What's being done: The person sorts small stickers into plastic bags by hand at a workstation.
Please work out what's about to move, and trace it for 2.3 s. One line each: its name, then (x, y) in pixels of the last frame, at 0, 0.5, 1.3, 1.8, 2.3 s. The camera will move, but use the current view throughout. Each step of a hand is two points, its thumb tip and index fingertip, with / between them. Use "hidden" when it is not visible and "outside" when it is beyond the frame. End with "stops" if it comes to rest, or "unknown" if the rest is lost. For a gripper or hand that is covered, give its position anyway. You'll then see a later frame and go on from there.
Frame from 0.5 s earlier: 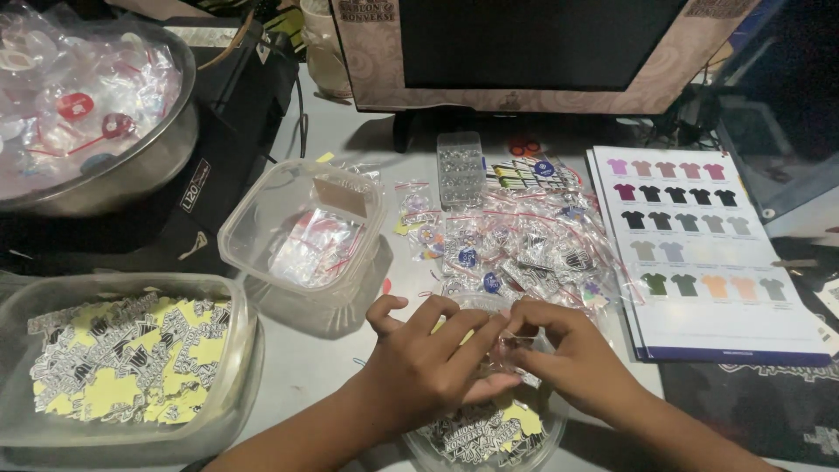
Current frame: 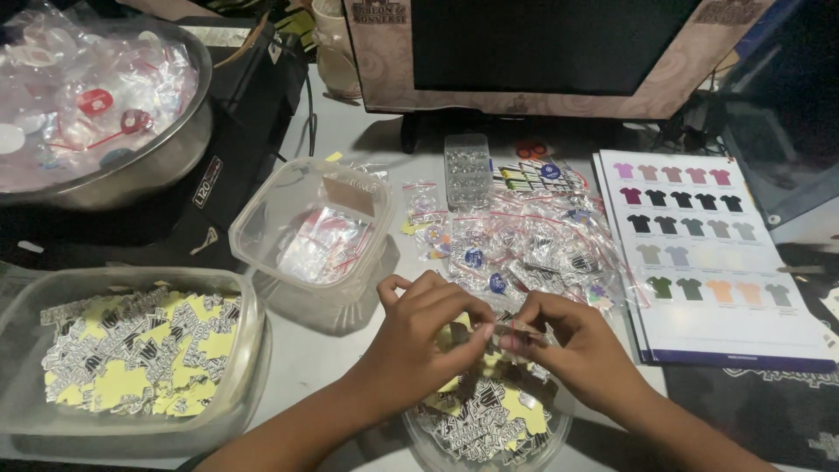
small clear zip bag with sticker: (505, 336) (500, 326) (489, 329) (488, 319) (492, 322)
left hand: (492, 336)/(488, 331) (487, 328)/(484, 322) (493, 337)/(486, 294) (476, 311)/(470, 276) (492, 333)/(493, 280)
right hand: (501, 342)/(520, 344) (510, 341)/(515, 335) (509, 340)/(526, 343) (519, 327)/(519, 326) (513, 327)/(510, 313)

